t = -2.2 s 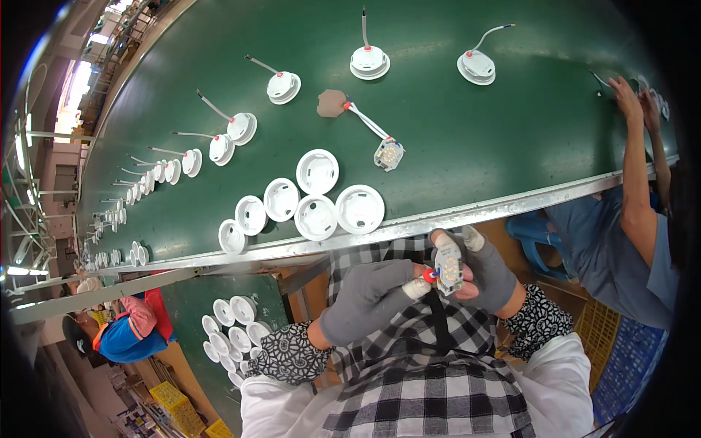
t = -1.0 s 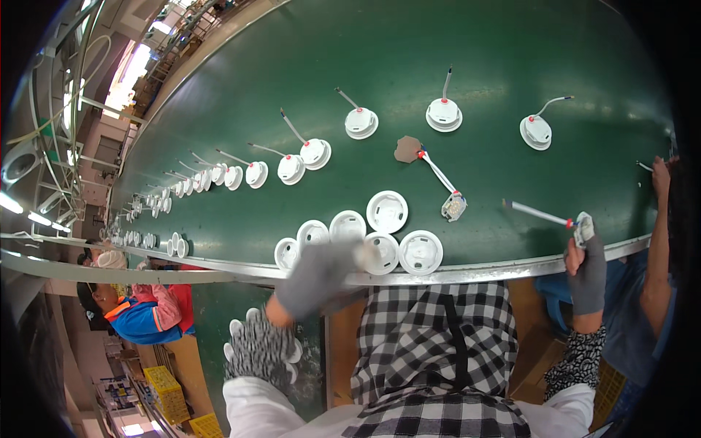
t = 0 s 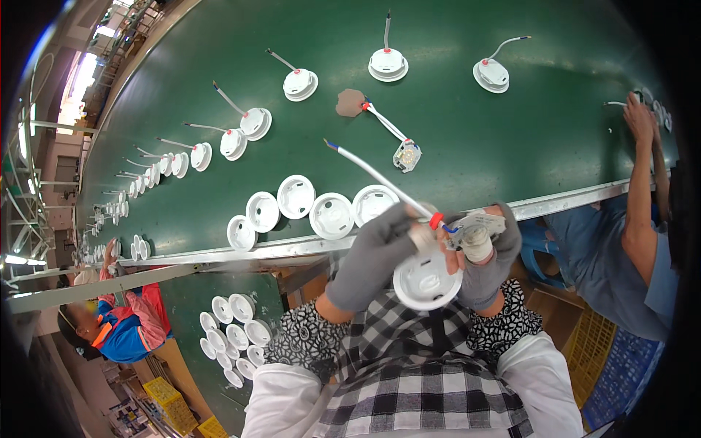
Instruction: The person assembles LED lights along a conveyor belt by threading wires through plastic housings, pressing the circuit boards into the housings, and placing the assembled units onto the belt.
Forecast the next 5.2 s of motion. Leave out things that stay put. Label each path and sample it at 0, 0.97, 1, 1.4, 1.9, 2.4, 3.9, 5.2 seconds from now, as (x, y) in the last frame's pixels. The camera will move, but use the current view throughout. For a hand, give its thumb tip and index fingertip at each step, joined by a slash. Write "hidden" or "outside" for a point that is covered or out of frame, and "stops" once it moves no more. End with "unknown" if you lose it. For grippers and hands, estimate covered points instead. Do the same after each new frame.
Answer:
LED circuit board with white wire: (474, 229) (503, 276) (503, 277) (413, 294) (397, 295) (397, 308) hidden (392, 345)
round white plastic housing: (427, 278) (374, 272) (373, 272) (393, 280) (393, 294) (392, 305) (419, 350) (393, 344)
left hand: (425, 247)/(427, 220) (391, 295)/(358, 239) (390, 295)/(359, 240) (395, 300)/(379, 255) (392, 317)/(385, 260) (373, 313)/(378, 297) (386, 354)/(384, 371) (402, 382)/(398, 317)
right hand: (460, 237)/(463, 220) (496, 287)/(498, 283) (492, 284)/(494, 280) (415, 310)/(415, 286) (385, 328)/(398, 264) (392, 336)/(402, 268) (413, 377)/(405, 336) (417, 353)/(407, 345)

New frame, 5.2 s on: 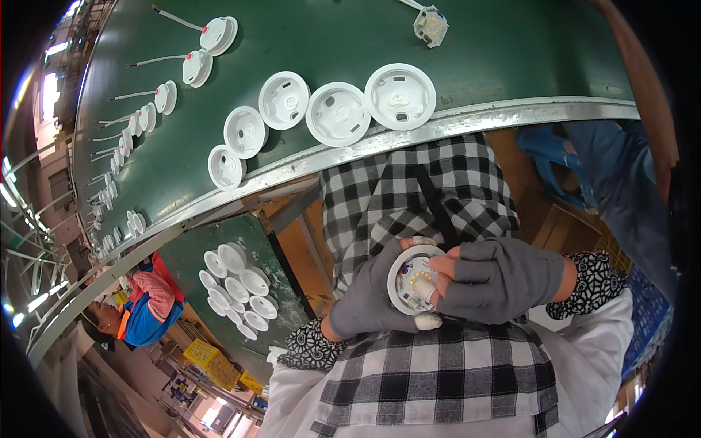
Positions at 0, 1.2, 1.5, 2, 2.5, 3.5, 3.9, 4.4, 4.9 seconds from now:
LED circuit board with white wire: (418, 283) (409, 271) (407, 268) (407, 257) (408, 264) (399, 247) (403, 255) (406, 258) hidden
round white plastic housing: (419, 280) (418, 282) (402, 269) (407, 255) (410, 264) (402, 249) (407, 255) (411, 259) (444, 207)
left hand: (434, 328)/(422, 243) (410, 280)/(419, 245) (398, 267)/(412, 239) (404, 253)/(409, 224) (423, 308)/(408, 227) (433, 282)/(397, 218) (432, 282)/(391, 222) (434, 293)/(394, 228) (420, 259)/(365, 195)
right hand: (451, 291)/(438, 284) (435, 287)/(416, 272) (439, 280)/(429, 244) (415, 259)/(413, 253) (424, 270)/(419, 261) (433, 268)/(418, 243) (426, 262)/(418, 233) (421, 255)/(412, 232) (473, 177)/(461, 160)

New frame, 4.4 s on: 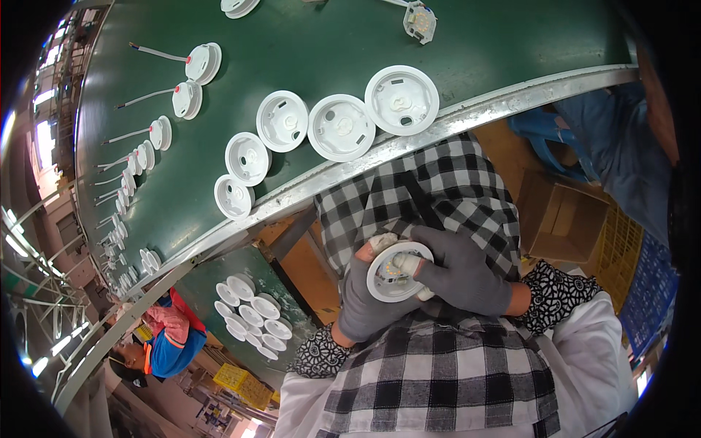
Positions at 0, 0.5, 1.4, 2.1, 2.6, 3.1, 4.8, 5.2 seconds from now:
round white plastic housing: (400, 272) (418, 221) outside hidden hidden hidden hidden hidden
LED circuit board with white wire: hidden outside outside (319, 220) (379, 258) (465, 200) (486, 276) (416, 280)
round white plastic housing: (401, 100) (401, 100) (401, 100) (401, 100) (401, 100) (401, 100) (316, 229) (307, 238)
left hand: (432, 299)/(383, 241) (409, 270)/(340, 219) (409, 237)/(365, 193) (328, 236)/(351, 200) (374, 274)/(382, 257) (339, 285)/(334, 267) (341, 263)/(278, 205) (329, 262)/(260, 217)
right hand: (410, 266)/(400, 243) (445, 185)/(433, 168) outside (401, 167)/(389, 169) (387, 237)/(409, 236) (480, 156)/(471, 156) (551, 220)/(511, 216) (455, 251)/(462, 231)

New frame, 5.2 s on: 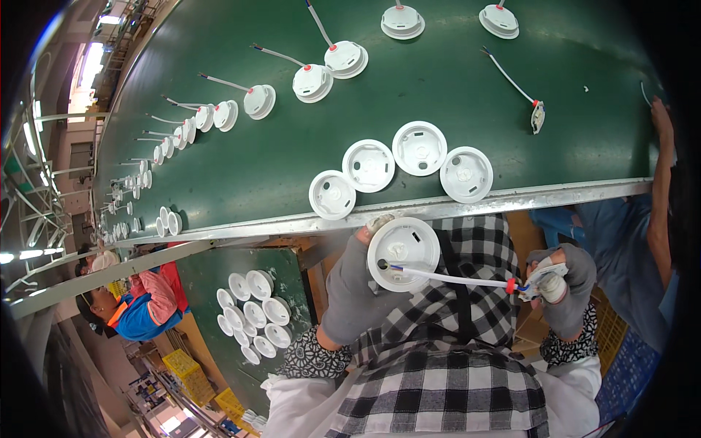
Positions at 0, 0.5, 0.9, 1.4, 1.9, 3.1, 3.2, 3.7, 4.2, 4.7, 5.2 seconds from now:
LED circuit board with white wire: (543, 280) (524, 281) (460, 269) (428, 279) (428, 288) hidden hidden hidden hidden hidden (418, 332)
round white plastic housing: (403, 254) (395, 254) (418, 262) (419, 271) (420, 279) (432, 329) (432, 334) (436, 345) (447, 350) (446, 309) (417, 334)
left hand: (414, 280)/(377, 222) (407, 280)/(376, 227) (420, 276)/(403, 235) (429, 294)/(407, 232) (396, 286)/(405, 264) (414, 347)/(415, 337) (414, 350)/(413, 339) (410, 364)/(406, 354) (409, 337)/(401, 368) (421, 329)/(401, 291) (428, 370)/(421, 302)
right hand: (534, 282)/(536, 271) (507, 290)/(515, 278) (465, 285)/(468, 262) (421, 308)/(438, 231) (421, 317)/(443, 237) (434, 352)/(428, 300) (428, 361)/(422, 310) (432, 372)/(422, 332) (441, 373)/(434, 334) (425, 335)/(439, 297) (442, 347)/(432, 336)

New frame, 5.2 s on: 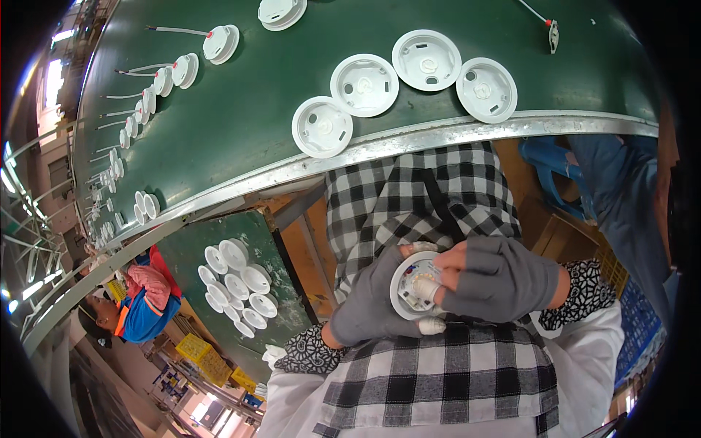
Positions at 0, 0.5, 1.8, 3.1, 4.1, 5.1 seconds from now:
LED circuit board with white wire: (422, 285) (420, 294) (415, 284) (397, 263) (420, 237) hidden
round white plastic housing: (421, 286) (423, 291) (419, 280) (403, 263) (431, 244) outside
left hand: (437, 328)/(421, 247) (435, 340)/(423, 257) (415, 277)/(424, 249) (431, 297)/(386, 233) (449, 275)/(425, 204) (458, 240)/(445, 201)
right hand: (451, 300)/(439, 288) (452, 312)/(439, 300) (424, 285)/(422, 279) (415, 271)/(412, 242) (436, 240)/(424, 220) outside

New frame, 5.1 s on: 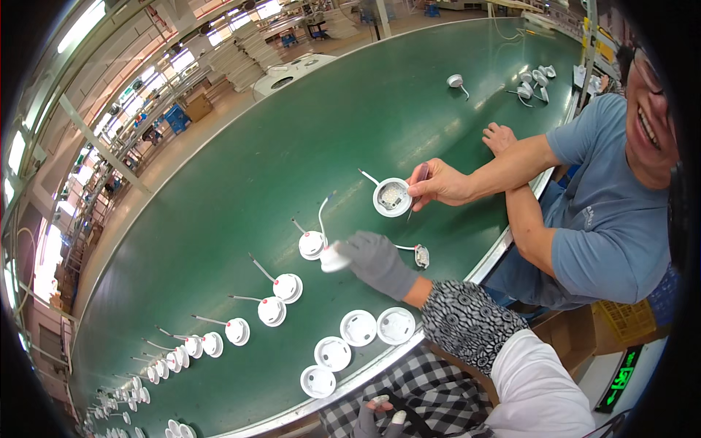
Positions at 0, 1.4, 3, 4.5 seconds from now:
round white plastic housing: (335, 257) (334, 229) stops
LED circuit board with white wire: (422, 256) (376, 388) (485, 269) (383, 367)
left hand: (397, 415)/(379, 400) (362, 414)/(355, 396) (364, 379)/(350, 350) (337, 423)/(331, 420)
right hand: (349, 259)/(340, 249) (384, 393)/(361, 385) (464, 278)/(453, 287) (374, 370)/(377, 373)

